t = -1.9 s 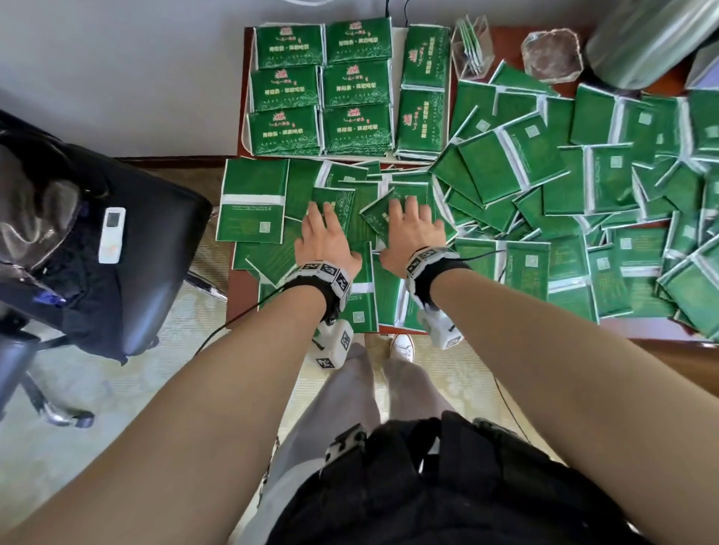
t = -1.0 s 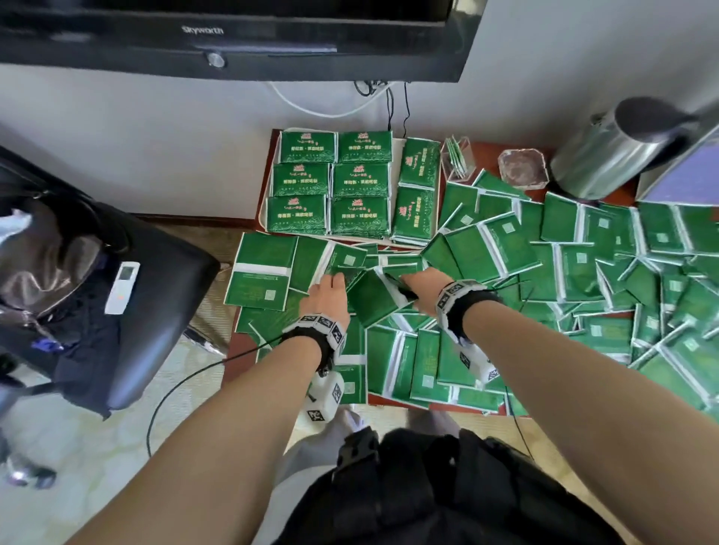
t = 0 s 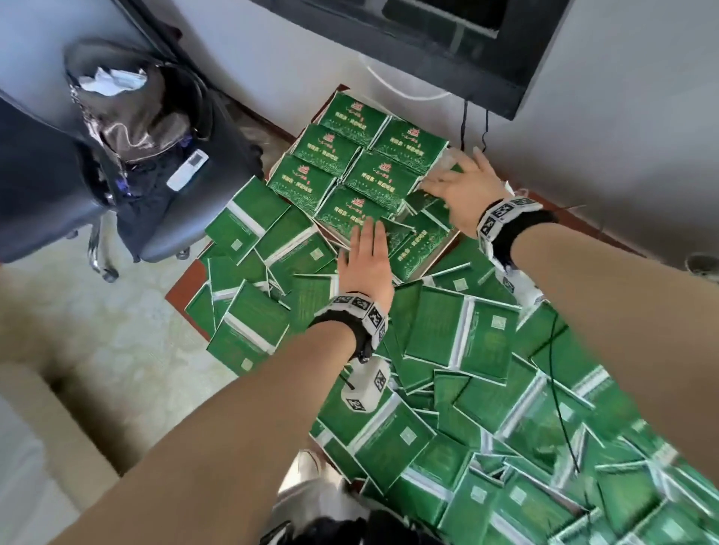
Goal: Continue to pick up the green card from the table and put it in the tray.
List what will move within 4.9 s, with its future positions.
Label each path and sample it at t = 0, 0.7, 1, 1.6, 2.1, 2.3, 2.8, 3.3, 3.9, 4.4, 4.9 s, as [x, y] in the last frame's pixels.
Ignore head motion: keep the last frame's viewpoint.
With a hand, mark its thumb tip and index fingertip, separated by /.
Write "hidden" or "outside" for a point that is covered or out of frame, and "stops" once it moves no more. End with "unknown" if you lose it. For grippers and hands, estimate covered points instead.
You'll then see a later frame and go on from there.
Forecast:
green card: [385, 235] [423, 239] [420, 233] [419, 233] [422, 233] [424, 232] [409, 242] stops
green card: [433, 191] [449, 196] [446, 194] [442, 197] [442, 194] [444, 193] [456, 190] stops
left hand: [373, 275]/[376, 219] [426, 264]/[417, 221] [421, 261]/[416, 218] [422, 260]/[412, 220] [425, 261]/[414, 219] [432, 259]/[418, 216] [374, 328]/[381, 331] [389, 360]/[381, 360] [457, 336]/[405, 292] [439, 341]/[400, 299] [424, 343]/[402, 316]
right hand: [461, 205]/[420, 180] [465, 203]/[438, 190] [449, 213]/[436, 179] [447, 222]/[434, 171] [435, 212]/[431, 166] [452, 207]/[447, 171] [492, 371]/[499, 373] [516, 473]/[524, 474] [548, 417]/[578, 423] [527, 412]/[585, 416] [554, 443]/[580, 426]

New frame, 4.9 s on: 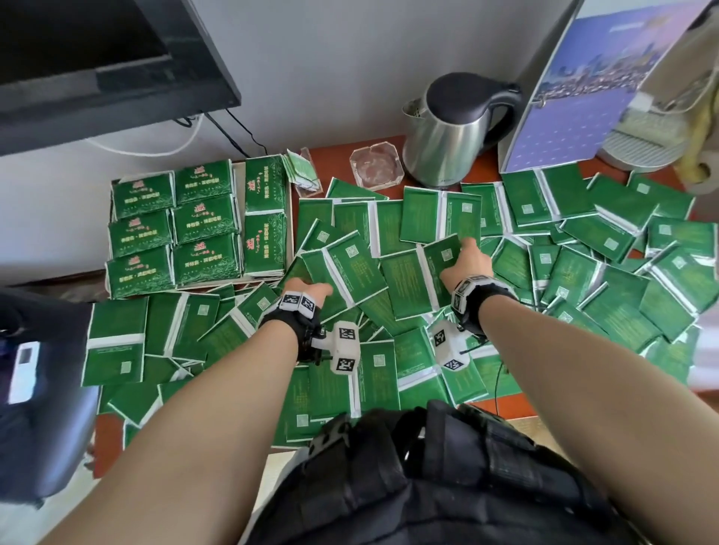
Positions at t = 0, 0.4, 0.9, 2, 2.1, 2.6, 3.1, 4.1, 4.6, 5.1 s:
green card: [298, 276] [306, 305] [331, 345] [348, 346] [344, 343] [301, 230] outside outside [113, 185] [150, 195]
green card: [425, 276] [437, 315] [461, 350] [472, 325] [474, 324] [387, 218] [101, 162] [21, 145] [163, 177] [197, 184]
left hand: [333, 293]/[308, 295] [312, 335]/[299, 329] [334, 376]/[309, 348] [352, 371]/[338, 348] [344, 370]/[334, 344] [265, 258]/[286, 205] outside outside [77, 204]/[112, 160] [134, 214]/[157, 174]
right hand: [455, 274]/[458, 253] [464, 301]/[458, 298] [477, 351]/[468, 343] [460, 352]/[464, 309] [463, 350]/[468, 310] [433, 233]/[386, 194] [208, 207]/[113, 124] [94, 160]/[51, 124] [197, 178]/[165, 158] [225, 190]/[184, 165]

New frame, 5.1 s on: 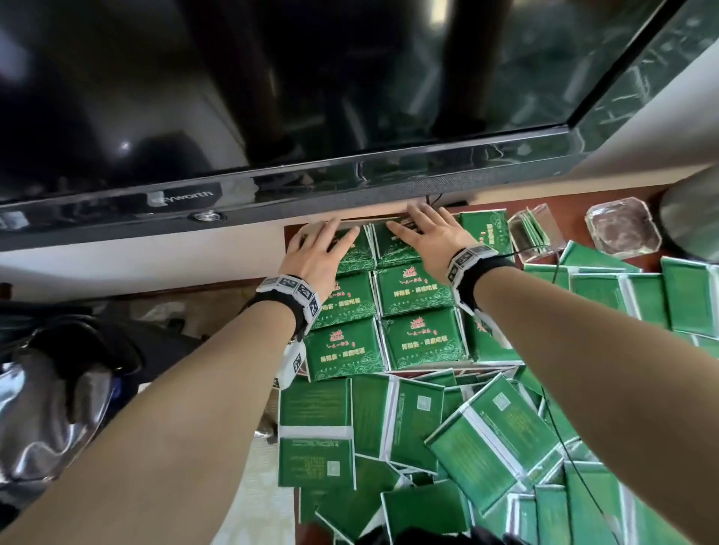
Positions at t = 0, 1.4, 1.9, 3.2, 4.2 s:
left hand: [322, 270]/[354, 225] [299, 255]/[296, 269] [313, 246]/[299, 260] [314, 239]/[294, 255] [303, 300]/[299, 310]
right hand: [442, 250]/[389, 216] [364, 263]/[343, 237] [359, 265]/[341, 233] [351, 265]/[339, 226] [356, 313]/[342, 278]

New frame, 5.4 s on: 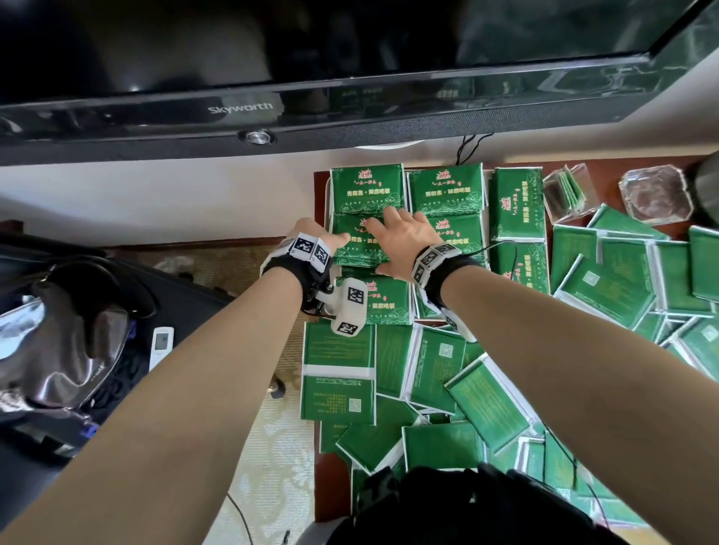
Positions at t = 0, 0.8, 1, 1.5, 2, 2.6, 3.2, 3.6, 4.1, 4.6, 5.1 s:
left hand: [353, 232]/[324, 249] [341, 268]/[324, 247] [333, 272]/[323, 284] [337, 302]/[335, 307] [332, 288]/[335, 289] [360, 285]/[332, 265] [348, 275]/[340, 274] [404, 290]/[411, 296] [401, 285]/[405, 291] [473, 345]/[465, 346] [678, 497]/[645, 484]
right hand: [380, 271]/[373, 223] [381, 260]/[380, 228] [443, 248]/[439, 233] [398, 336]/[401, 291] [393, 322]/[394, 282] [391, 321]/[397, 282] [471, 284]/[488, 259] [474, 283]/[486, 263] [485, 277]/[493, 260] [574, 344]/[574, 346] outside

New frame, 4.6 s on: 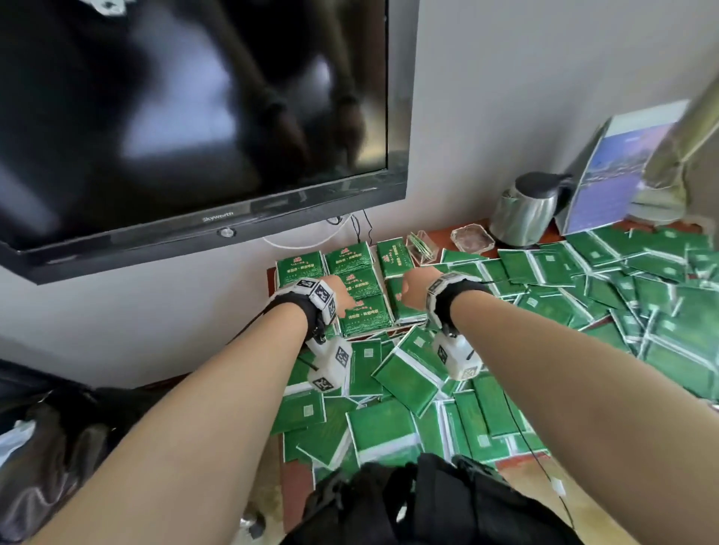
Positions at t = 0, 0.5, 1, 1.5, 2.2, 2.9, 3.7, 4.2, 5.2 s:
green card: hidden hidden hidden hidden hidden hidden [693, 310] [696, 321] [705, 252]
left hand: [353, 306]/[350, 309] [478, 349]/[466, 355] [644, 381]/[652, 389] [705, 369]/[693, 365] [674, 333]/[681, 319] [662, 329]/[658, 320] [664, 313]/[656, 305] [684, 349]/[667, 308] [681, 266]/[674, 239]
right hand: [407, 293]/[412, 298] [547, 364]/[556, 368] outside outside outside [704, 325]/[707, 315] outside outside outside

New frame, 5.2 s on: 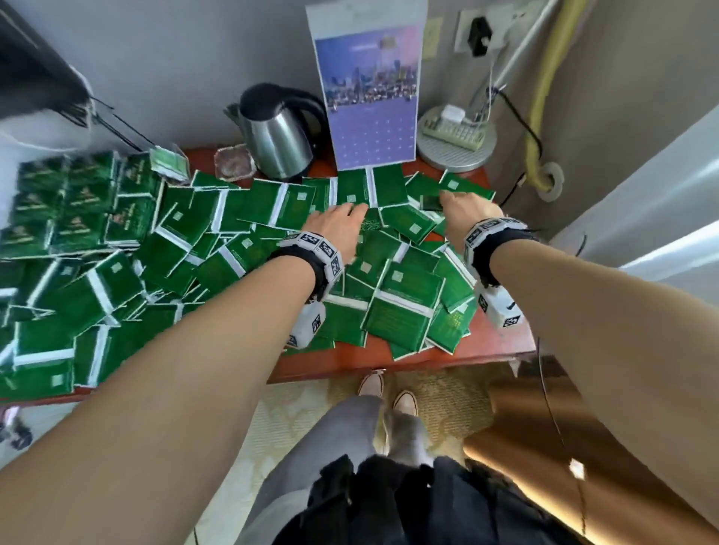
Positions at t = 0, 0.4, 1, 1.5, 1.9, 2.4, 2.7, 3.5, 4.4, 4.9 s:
green card: [364, 221] [223, 191] [52, 238] [98, 203] [128, 204] [135, 217] [135, 217] [135, 209] stops
green card: [436, 203] [280, 175] [81, 206] [121, 169] [134, 174] [144, 178] [144, 180] [138, 172] stops
left hand: [337, 234]/[360, 201] [196, 219]/[214, 176] [35, 266]/[42, 229] [97, 226]/[82, 197] [132, 217]/[110, 195] [159, 213]/[120, 198] [156, 212]/[122, 200] [126, 219]/[130, 199] [157, 238]/[177, 239] [187, 240]/[205, 215]
right hand: [458, 217]/[445, 202] [310, 183]/[283, 162] [117, 204]/[88, 195] [141, 164]/[119, 155] [155, 165]/[120, 163] [164, 172]/[126, 175] [164, 176]/[126, 181] [170, 177]/[165, 179] [265, 262]/[269, 270] [250, 274]/[279, 243]

